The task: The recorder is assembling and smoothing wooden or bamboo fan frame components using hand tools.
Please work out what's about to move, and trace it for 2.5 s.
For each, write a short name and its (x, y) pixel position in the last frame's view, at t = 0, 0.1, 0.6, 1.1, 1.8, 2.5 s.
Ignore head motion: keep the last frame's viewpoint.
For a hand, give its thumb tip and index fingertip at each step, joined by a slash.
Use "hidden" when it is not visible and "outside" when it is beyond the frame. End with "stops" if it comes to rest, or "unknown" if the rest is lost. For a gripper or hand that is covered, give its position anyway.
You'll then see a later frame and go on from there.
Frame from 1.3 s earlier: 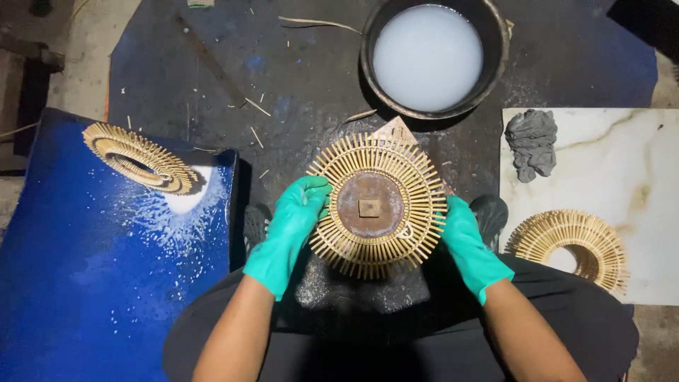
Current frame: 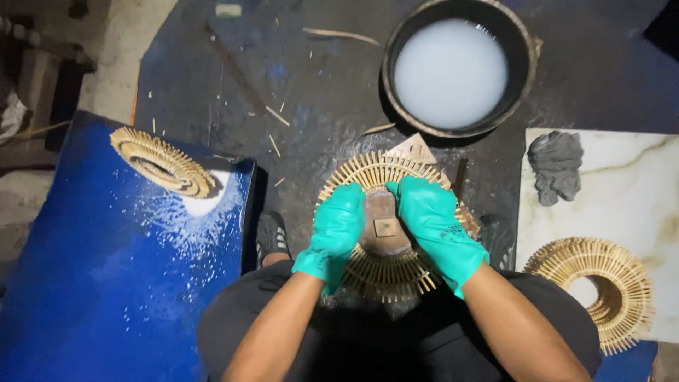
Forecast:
spoked bamboo ring frame: (592, 293) (592, 293) (592, 293) (376, 213) (389, 215) (386, 209)
left hand: (358, 201)/(358, 194) (352, 194)/(349, 188) (307, 199)/(293, 186) (305, 195)/(312, 191) (330, 217)/(327, 196) (330, 207)/(319, 189)
right hand: (390, 187)/(406, 195) (396, 184)/(414, 190) (479, 147)/(487, 160) (385, 274)/(369, 242) (455, 193)/(450, 195) (434, 194)/(436, 196)

